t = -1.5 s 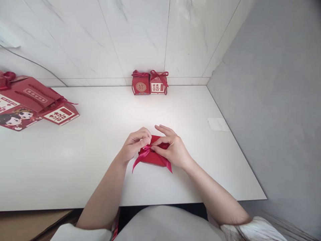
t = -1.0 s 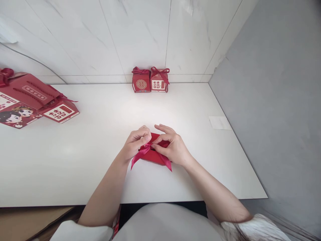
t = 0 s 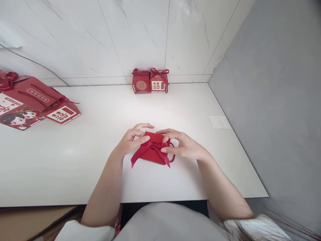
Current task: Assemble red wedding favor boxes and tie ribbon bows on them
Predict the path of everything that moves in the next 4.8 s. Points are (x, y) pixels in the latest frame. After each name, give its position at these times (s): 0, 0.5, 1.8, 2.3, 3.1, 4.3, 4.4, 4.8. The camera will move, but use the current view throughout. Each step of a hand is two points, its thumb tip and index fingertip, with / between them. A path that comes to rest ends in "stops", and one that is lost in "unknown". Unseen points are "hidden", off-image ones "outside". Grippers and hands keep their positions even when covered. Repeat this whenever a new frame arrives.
red favor box with ribbon bow: (154, 148) (155, 147) (154, 147) (158, 146) (156, 144) (150, 142) stops
left hand: (150, 137)/(140, 146) (156, 142)/(143, 147) (153, 136)/(150, 145) (157, 144)/(141, 144) (155, 142)/(139, 142) (148, 136)/(132, 140) (149, 136)/(132, 140) (143, 129)/(139, 139)
right hand: (162, 149)/(166, 148) (160, 140)/(169, 145) (158, 146)/(157, 139) (146, 159)/(142, 163) (143, 170)/(144, 168) (158, 155)/(153, 130) (158, 154)/(154, 130) (164, 148)/(158, 139)

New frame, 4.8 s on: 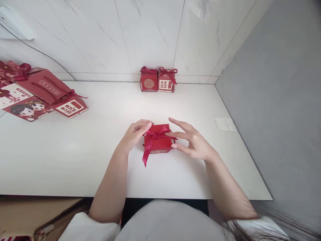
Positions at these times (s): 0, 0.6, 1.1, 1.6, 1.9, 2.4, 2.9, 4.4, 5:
red favor box with ribbon bow: (158, 139) (164, 149) (165, 150) (166, 150) (166, 147) (167, 145) (166, 143) stops
left hand: (153, 125)/(148, 135) (168, 146)/(155, 142) (164, 147)/(166, 145) (160, 138)/(153, 143) (160, 140)/(148, 145) (163, 137)/(161, 132) (166, 143)/(163, 140) (155, 134)/(155, 134) (159, 135)/(161, 132)
right hand: (172, 145)/(167, 136) (171, 137)/(176, 147) (170, 139)/(176, 144) (173, 135)/(175, 148) (175, 133)/(171, 145) (177, 130)/(173, 130) (179, 151)/(186, 155) (173, 138)/(179, 144) (172, 139)/(179, 144)

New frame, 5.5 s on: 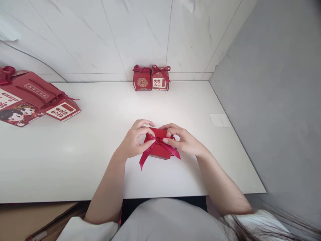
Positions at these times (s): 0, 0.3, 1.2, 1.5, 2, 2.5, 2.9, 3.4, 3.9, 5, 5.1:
left hand: (153, 139)/(154, 140) (155, 140)/(151, 142) (153, 133)/(152, 142) (154, 136)/(153, 142) (155, 137)/(154, 143) (154, 139)/(153, 144) (153, 138)/(151, 142) (156, 140)/(148, 148) (154, 137)/(148, 147) (151, 138)/(145, 146) (151, 137)/(145, 146)
right hand: (165, 139)/(172, 144) (164, 140)/(172, 145) (160, 140)/(156, 145) (159, 141)/(156, 146) (169, 143)/(173, 145) (169, 150)/(172, 151) (170, 149)/(174, 150) (167, 134)/(168, 140) (165, 137)/(169, 148) (165, 136)/(169, 145) (165, 136)/(167, 146)

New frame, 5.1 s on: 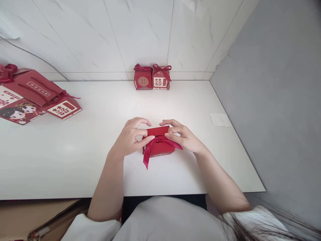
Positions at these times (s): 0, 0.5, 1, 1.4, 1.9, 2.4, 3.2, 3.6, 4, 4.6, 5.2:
red favor box with ribbon bow: (159, 141) (161, 144) (161, 143) (157, 140) (158, 141) (157, 142) (154, 123) (152, 122) (160, 129) stops
left hand: (152, 136)/(146, 145) (161, 141)/(145, 145) (155, 132)/(150, 142) (148, 125)/(149, 137) (151, 128)/(150, 134) (146, 159)/(152, 122) (146, 135)/(144, 113) (146, 134)/(143, 113) (149, 142)/(150, 117) (152, 144)/(147, 110) (152, 144)/(149, 109)
right hand: (166, 134)/(168, 144) (172, 121)/(171, 142) (175, 115)/(165, 129) (150, 164)/(152, 163) (145, 167)/(135, 160) (170, 155)/(166, 118) (166, 130)/(169, 130) (163, 135)/(163, 132) (164, 141)/(170, 111) stops

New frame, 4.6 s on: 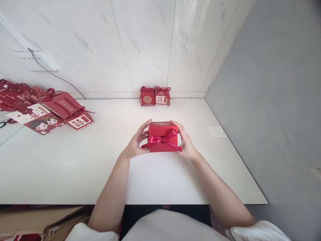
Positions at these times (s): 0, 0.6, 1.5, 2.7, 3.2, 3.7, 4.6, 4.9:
red favor box with ribbon bow: (164, 137) (163, 137) (161, 132) (162, 127) (164, 130) (168, 129) (162, 124) (161, 124)
left hand: (155, 150)/(152, 121) (155, 149)/(153, 121) (152, 131)/(154, 124) (152, 124)/(151, 119) (156, 132)/(157, 125) (157, 133)/(158, 121) (152, 124)/(154, 118) (159, 128)/(155, 118)
right hand: (167, 146)/(171, 122) (167, 147)/(171, 122) (170, 132)/(164, 125) (172, 129)/(169, 123) (175, 131)/(175, 130) (178, 128)/(176, 130) (170, 130)/(174, 117) (172, 128)/(172, 119)

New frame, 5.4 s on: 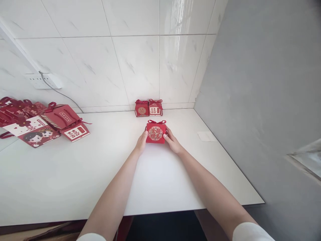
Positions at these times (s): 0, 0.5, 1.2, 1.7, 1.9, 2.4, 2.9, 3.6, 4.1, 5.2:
red favor box with ribbon bow: (156, 132) (156, 132) (155, 131) (158, 131) (160, 130) (157, 131) (154, 129) (153, 140) (148, 147) (128, 145)
left hand: (147, 131)/(152, 128) (146, 130)/(152, 129) (144, 129)/(147, 127) (149, 136)/(148, 125) (153, 140)/(150, 127) (150, 134)/(148, 127) (143, 131)/(147, 126) (139, 130)/(142, 133) (133, 132)/(134, 136) (124, 155)/(137, 127)
right hand: (164, 134)/(164, 125) (164, 134)/(164, 125) (165, 134)/(165, 124) (168, 132)/(168, 128) (172, 129)/(169, 127) (166, 133)/(162, 135) (164, 135)/(165, 129) (168, 137)/(168, 131) (166, 140)/(161, 150) (171, 146)/(168, 147)

